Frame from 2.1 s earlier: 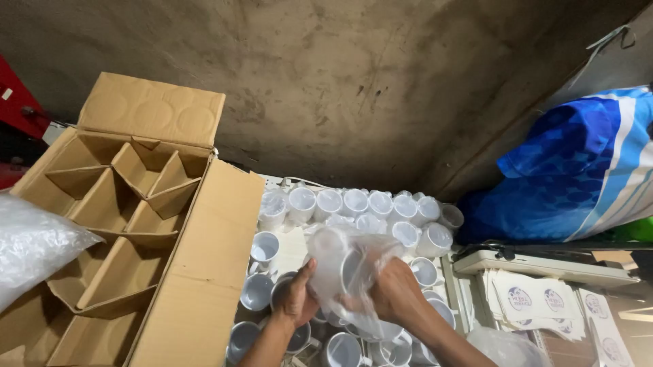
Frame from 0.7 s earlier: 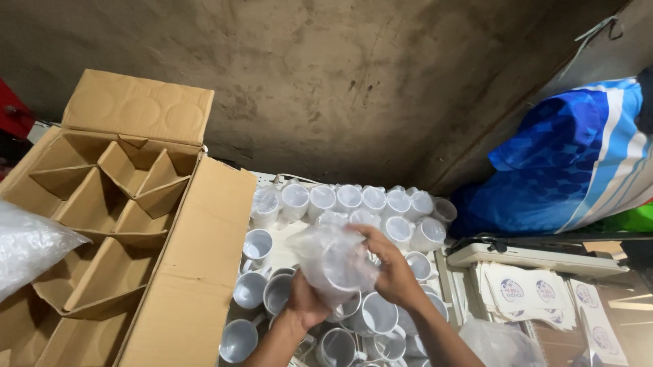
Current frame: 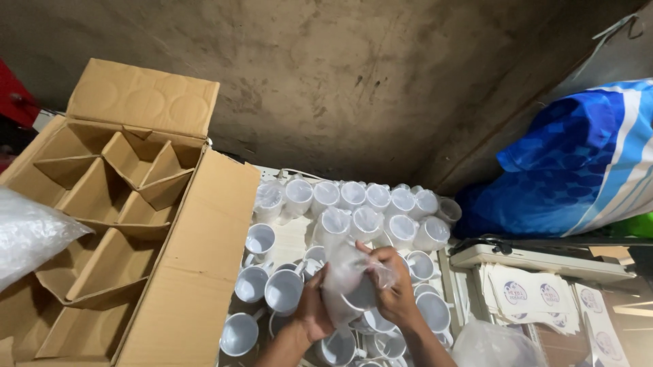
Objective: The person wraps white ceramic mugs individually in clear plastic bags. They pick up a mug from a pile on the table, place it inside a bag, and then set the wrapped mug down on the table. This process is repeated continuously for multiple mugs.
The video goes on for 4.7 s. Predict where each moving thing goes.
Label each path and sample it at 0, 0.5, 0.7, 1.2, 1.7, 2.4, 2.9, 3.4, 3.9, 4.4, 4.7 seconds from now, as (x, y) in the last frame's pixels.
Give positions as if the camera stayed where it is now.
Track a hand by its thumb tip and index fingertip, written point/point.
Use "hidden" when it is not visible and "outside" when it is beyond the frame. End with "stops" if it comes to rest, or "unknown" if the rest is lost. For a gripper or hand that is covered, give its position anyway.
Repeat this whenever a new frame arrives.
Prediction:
white ceramic mug: (352, 285) (335, 268) (321, 249) (306, 196) (294, 212) (299, 219) stops
clear plastic bag: (352, 276) (335, 262) (321, 246) (304, 195) (293, 215) (298, 221) stops
clear plastic bag: hidden hidden hidden hidden hidden hidden hidden hidden (499, 360) (499, 363) (539, 363)
bundle of clear plastic bags: (497, 347) (497, 347) (497, 347) (497, 347) (497, 347) (497, 347) (497, 347) (482, 350) outside outside outside
left hand: (327, 263)/(358, 266) (316, 254)/(327, 244) (304, 244)/(302, 218) (268, 196)/(276, 188) (278, 229)/(272, 218) (289, 230)/(287, 219) (359, 298)/(362, 281) outside outside/(499, 336) outside/(493, 347) (476, 353)/(477, 340)
right hand: (361, 274)/(360, 265) (332, 305)/(338, 273) (352, 265)/(361, 230) (315, 181)/(323, 174) (280, 217)/(307, 198) (325, 216)/(329, 210) (435, 336)/(428, 327) (489, 344)/(504, 323) (507, 354)/(506, 345) (513, 354)/(512, 348) (569, 354)/(569, 348)

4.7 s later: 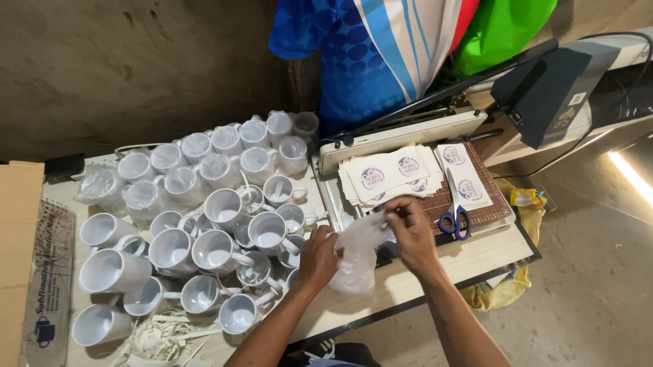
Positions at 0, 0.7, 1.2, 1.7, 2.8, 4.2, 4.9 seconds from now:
white ceramic mug: (100, 230) (100, 230) (100, 230) (100, 230) hidden (117, 189) (184, 181)
clear plastic bag: (362, 238) (327, 209) (292, 218) (187, 225) (6, 202) (68, 208) (156, 183)
bundle of clear plastic bags: (353, 268) (333, 263) stops
left hand: (341, 251)/(338, 240) (328, 231)/(303, 204) (290, 235)/(279, 216) (137, 226)/(127, 229) outside (49, 215)/(40, 173) (151, 256)/(162, 230)
right hand: (387, 217)/(386, 212) (359, 188)/(361, 178) (310, 200)/(313, 187) (237, 176)/(240, 163) (34, 210)/(26, 177) (130, 194)/(141, 175) (201, 192)/(195, 194)

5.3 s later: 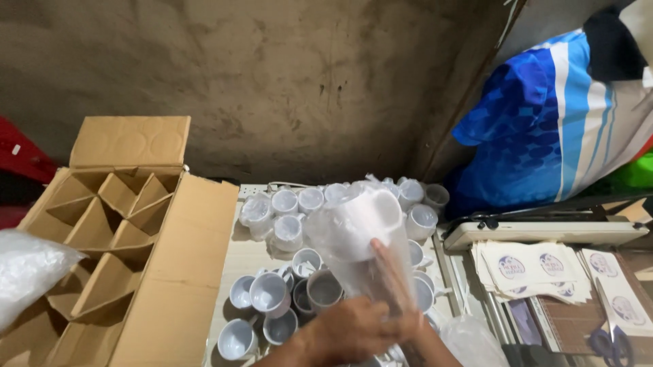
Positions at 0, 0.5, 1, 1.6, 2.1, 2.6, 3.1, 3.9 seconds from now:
white ceramic mug: (365, 224) (338, 245) (328, 268) (304, 252) (328, 269) (317, 265) (311, 258) (244, 224)
clear plastic bag: (359, 240) (357, 259) (335, 264) (311, 240) (330, 257) (314, 264) (313, 256) (245, 227)
left hand: (393, 332)/(411, 322) (331, 242)/(332, 222) (290, 243)/(321, 238) (278, 243)/(304, 231) (305, 246)/(337, 239) (286, 250)/(325, 245) (297, 253)/(322, 243) (248, 246)/(235, 207)
right hand: (365, 273)/(379, 248) (355, 255)/(361, 226) (355, 203)/(353, 191) (374, 211)/(375, 197) (336, 224)/(341, 221) (305, 293)/(326, 273) (311, 260)/(322, 222) (233, 242)/(248, 214)

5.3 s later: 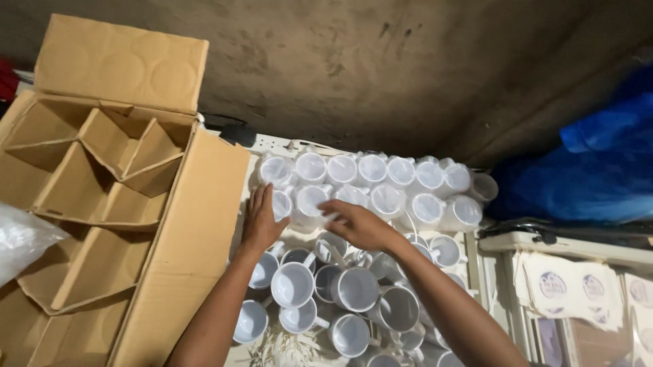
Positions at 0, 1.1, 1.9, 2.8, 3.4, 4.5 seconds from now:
white ceramic mug: (293, 284) (306, 332) outside outside outside outside
white ceramic mug: (356, 290) (373, 308) outside outside outside outside
white ceramic mug: (397, 308) (397, 308) (397, 308) (397, 308) (403, 313) outside
white ceramic mug: (457, 311) (457, 311) (457, 311) (457, 311) (457, 314) outside
left hand: (288, 221)/(271, 185) (323, 361)/(306, 303) outside/(329, 360) outside/(321, 349) (422, 350)/(423, 298) outside
right hand: (325, 225)/(319, 206) (378, 352)/(399, 290) outside outside (447, 336)/(462, 289) outside

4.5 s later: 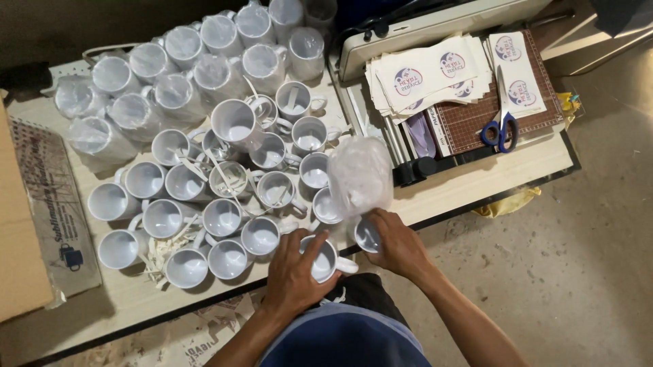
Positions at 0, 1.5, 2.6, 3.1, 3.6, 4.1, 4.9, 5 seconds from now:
white ceramic mug: (319, 260) (327, 247) (323, 243) stops
white ceramic mug: (369, 234) hidden (359, 216) stops
white ceramic mug: (236, 123) (236, 123) (224, 114) (274, 218) (385, 145) (393, 109) (310, 52) (303, 49)
left hand: (338, 275)/(325, 230) (331, 262)/(317, 244) (203, 225)/(193, 209) (230, 222)/(225, 204) (240, 220)/(237, 201) (261, 207)/(258, 188) (281, 117)/(280, 112) (277, 117)/(277, 111)
right hand: (369, 255)/(370, 215) (299, 220)/(294, 205) (217, 132)/(215, 75) (269, 239)/(272, 185) (375, 166)/(416, 111) (382, 124)/(417, 72) (296, 55)/(327, 21) (289, 51)/(315, 23)

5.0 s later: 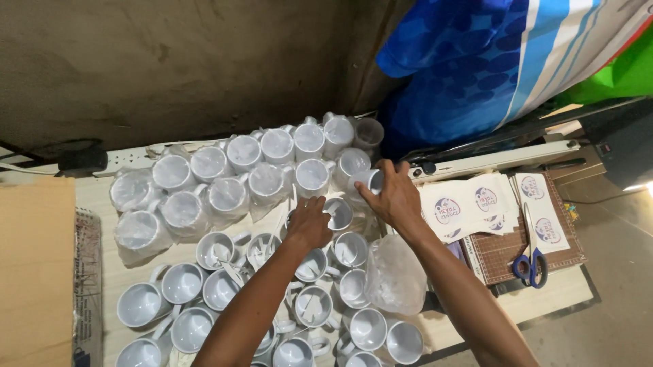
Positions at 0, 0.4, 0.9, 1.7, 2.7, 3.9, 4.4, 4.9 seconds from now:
white ceramic mug: (368, 185) (360, 190) (356, 199) (363, 213) (363, 213) (363, 213) (363, 213) (358, 209)
clear plastic bag: hidden hidden hidden (394, 268) (415, 284) (299, 331) (266, 309) (280, 293)
bundle of clear plastic bags: (396, 275) (396, 275) (396, 275) (402, 286) (409, 298) (415, 283) stops
left hand: (325, 230)/(323, 223) (313, 233)/(313, 225) (315, 236)/(323, 222) (394, 314)/(391, 287) (424, 332)/(394, 282) outside/(257, 361) (230, 309)/(238, 275) (245, 294)/(251, 254)
right hand: (356, 186)/(380, 165) (344, 189)/(374, 173) (339, 197)/(369, 175) (407, 267)/(406, 264) (453, 280)/(447, 277) (319, 307)/(328, 290) (297, 340)/(289, 288) (364, 228)/(348, 187)

